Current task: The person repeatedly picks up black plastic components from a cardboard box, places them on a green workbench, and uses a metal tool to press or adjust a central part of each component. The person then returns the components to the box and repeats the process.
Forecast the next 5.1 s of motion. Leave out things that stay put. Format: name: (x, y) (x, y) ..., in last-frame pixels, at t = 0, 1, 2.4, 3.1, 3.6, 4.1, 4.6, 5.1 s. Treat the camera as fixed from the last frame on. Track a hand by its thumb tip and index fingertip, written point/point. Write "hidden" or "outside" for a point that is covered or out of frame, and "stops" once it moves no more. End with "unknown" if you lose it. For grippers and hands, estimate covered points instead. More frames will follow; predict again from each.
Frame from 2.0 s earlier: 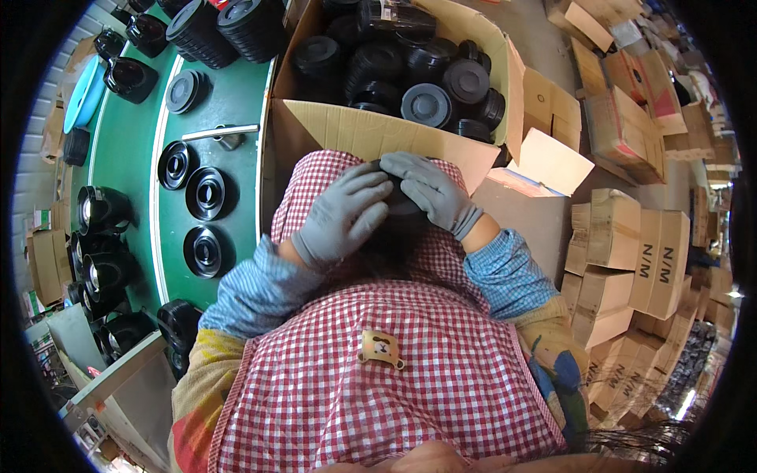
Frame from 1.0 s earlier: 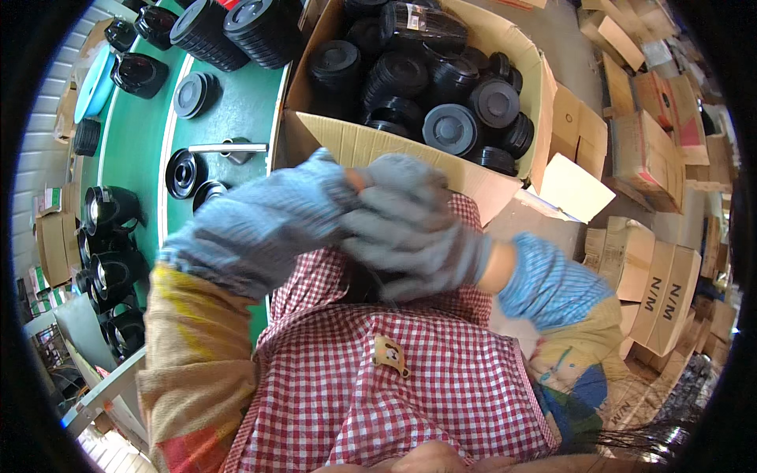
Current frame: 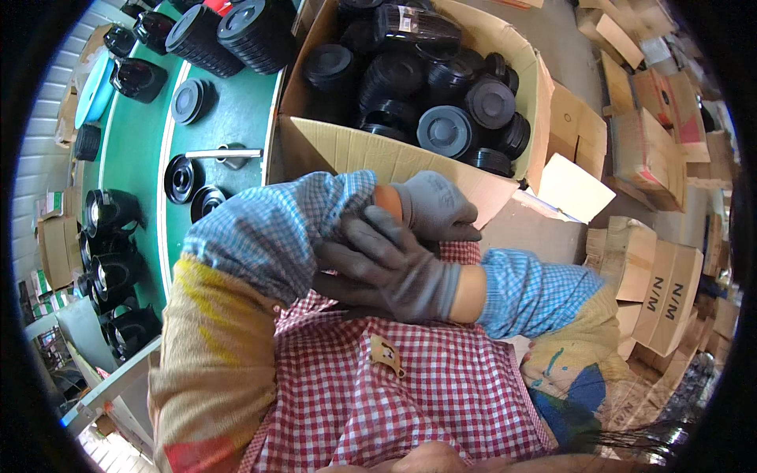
metal T-handle socket wrench: (229, 155) (229, 155) (393, 247) (405, 234) (398, 220) (395, 240) (406, 238) (406, 222)
round black base cap: (389, 252) (390, 250) (391, 264) (388, 245) (381, 230) (392, 240) (405, 251) (392, 242)
left hand: (455, 237)/(457, 222) (305, 129)/(316, 105) (371, 232)/(361, 231) (404, 228)/(412, 199) (450, 332)/(431, 312) (367, 288)/(375, 229) (376, 252)/(401, 225) (402, 182)/(394, 179)
right hand: (348, 309)/(314, 282) (407, 252)/(394, 210) (422, 267)/(403, 224) (471, 219)/(384, 167) (393, 194)/(373, 196) (412, 252)/(415, 209) (417, 257)/(418, 226) (417, 241)/(416, 208)

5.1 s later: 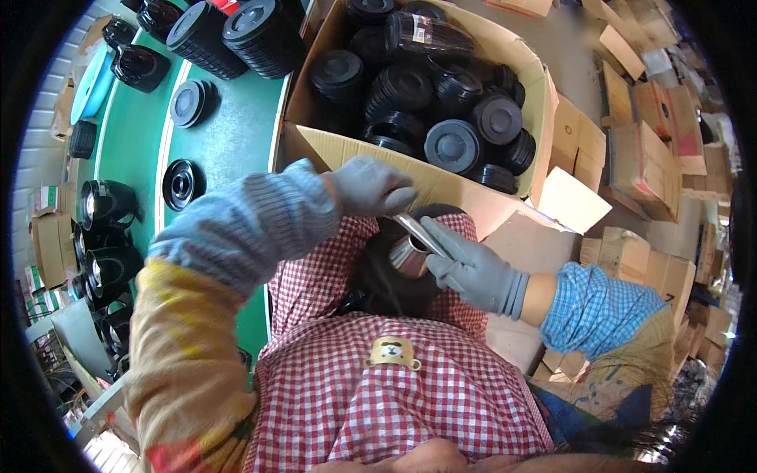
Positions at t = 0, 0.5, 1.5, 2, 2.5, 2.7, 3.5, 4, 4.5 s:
metal T-handle socket wrench: (415, 242) (486, 181) (241, 145) stops
black thermos jug: (394, 281) (380, 253) (126, 99) stops
round black base cap: (400, 260) (379, 230) hidden hidden hidden hidden hidden hidden hidden
black thermos jug: (108, 205) (108, 205) (108, 205) (103, 208) (248, 262) (386, 272) (387, 279) (381, 303) (400, 327)
round black base cap: (182, 184) (182, 184) (182, 184) (182, 184) (182, 184) (182, 184) (190, 178) (396, 222) (409, 292)
left hand: (411, 200)/(402, 196) (336, 304)/(353, 301) (125, 107)/(128, 115) (115, 203)/(102, 197) (290, 283)/(277, 259) (395, 308)/(403, 285) (173, 192)/(169, 193) (348, 246)/(346, 193) (394, 272)/(408, 268)
right hand: (426, 261)/(423, 226) (489, 189)/(489, 161) (315, 149)/(309, 119) (402, 192)/(401, 169) (345, 204)/(335, 150) (418, 228)/(403, 200) (435, 227)/(428, 204) (417, 232)/(420, 187) (429, 299)/(421, 286)

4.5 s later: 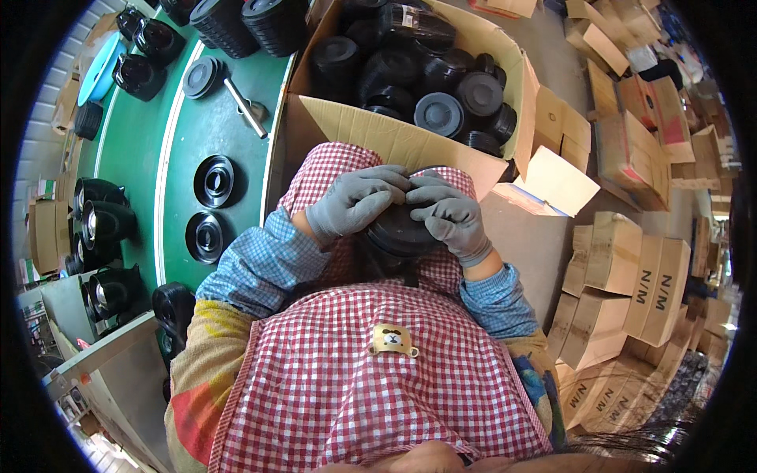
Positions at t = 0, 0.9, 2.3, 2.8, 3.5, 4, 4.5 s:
left hand: (388, 197)/(402, 200) (388, 207)/(397, 199) (388, 209)/(401, 197) (391, 219)/(408, 163) (376, 207)/(389, 196) (413, 196)/(433, 190) (429, 173)/(424, 175)
right hand: (424, 224)/(415, 218) (421, 200)/(406, 194) (422, 207)/(403, 197) (426, 203)/(410, 175) (416, 206)/(410, 173) (389, 256)/(372, 183) (363, 266)/(353, 196)

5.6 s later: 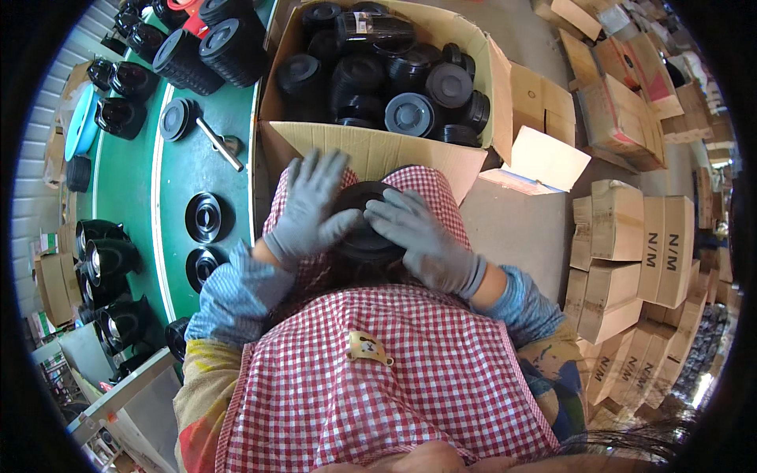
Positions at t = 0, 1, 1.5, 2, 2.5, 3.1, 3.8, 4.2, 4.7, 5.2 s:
metal T-handle socket wrench: (222, 144) (222, 144) (222, 144) (222, 144) (231, 142) (368, 200) (377, 206) (378, 203) (374, 203) (365, 179)
left hand: (376, 242)/(366, 164) (410, 188)/(400, 183) (413, 188)/(400, 184) (334, 195)/(343, 171) (211, 151)/(211, 140) (341, 211)/(349, 181) (371, 234)/(362, 207) (359, 222)/(364, 201) (345, 191)/(346, 193) (373, 142)/(369, 145)
right hand: (403, 228)/(382, 190) (342, 281)/(315, 246) (344, 269)/(313, 234) (394, 218)/(379, 170) (465, 165)/(447, 142) (395, 191)/(384, 168) (395, 186)/(369, 177) (396, 197)/(385, 177) (396, 213)/(355, 170) (380, 262)/(332, 194)

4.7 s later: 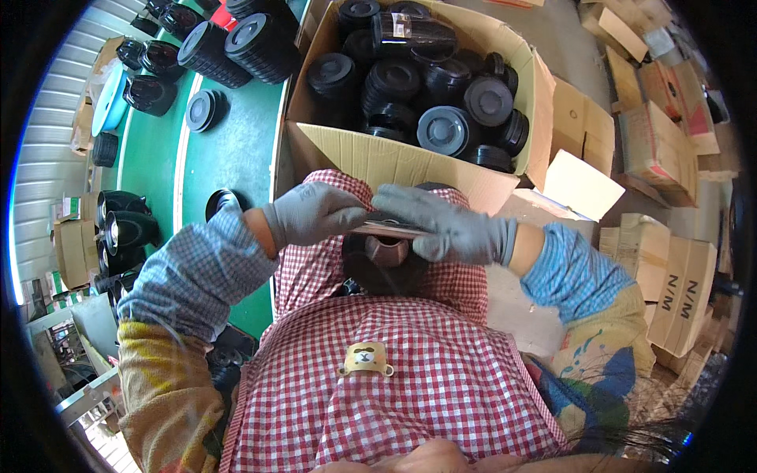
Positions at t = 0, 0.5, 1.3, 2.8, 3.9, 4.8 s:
metal T-handle socket wrench: (388, 238) (377, 214) (364, 213) (379, 228) (379, 229) (371, 196)
round black base cap: (386, 252) (374, 249) (369, 235) (383, 250) (376, 243) (380, 226)
left hand: (362, 216)/(365, 215) (399, 162)/(395, 163) (448, 313)/(441, 294) (364, 256)/(355, 245) (369, 212)/(370, 204) (376, 175)/(384, 131)
right hand: (408, 253)/(374, 197) (381, 312)/(346, 225) (360, 173)/(361, 197) (383, 237)/(405, 201) (401, 247)/(404, 207) (408, 225)/(417, 190)

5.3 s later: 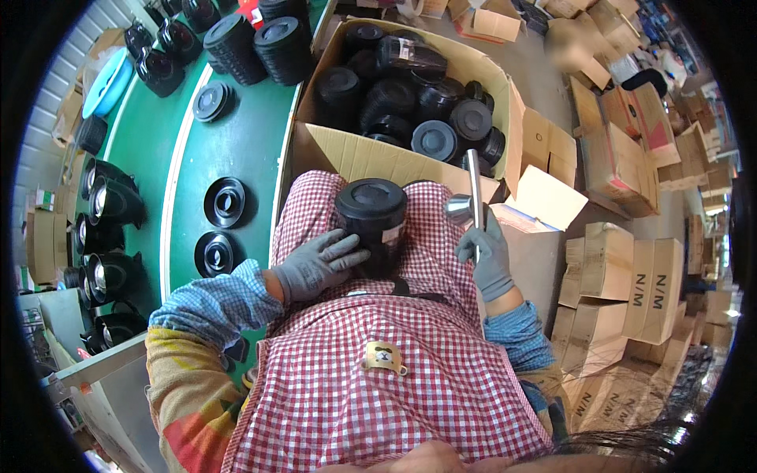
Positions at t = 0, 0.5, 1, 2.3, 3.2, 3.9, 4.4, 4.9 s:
metal T-handle socket wrench: (471, 205) (436, 165) (249, 150) stops
black thermos jug: (373, 231) (240, 140) (146, 112) (139, 107) stops
black thermos jug: (106, 177) (106, 177) (106, 177) (102, 107) (389, 259) (393, 248) (375, 245) (388, 273)
round black base cap: (227, 202) (227, 202) (227, 202) (227, 202) (227, 202) (228, 202) (290, 177) (391, 247)
left hand: (337, 278)/(351, 272) (210, 191)/(215, 172) (139, 128)/(141, 129) (111, 133)/(109, 117) (354, 291)/(371, 260) (221, 192)/(209, 177) (264, 178)/(254, 151) (369, 224)/(390, 223)
right hand: (475, 227)/(474, 204) (440, 197)/(447, 162) (275, 166)/(271, 140) (432, 179)/(432, 153) (401, 221)/(383, 212) (414, 218)/(404, 204) (425, 178)/(404, 142) (415, 236)/(400, 234)

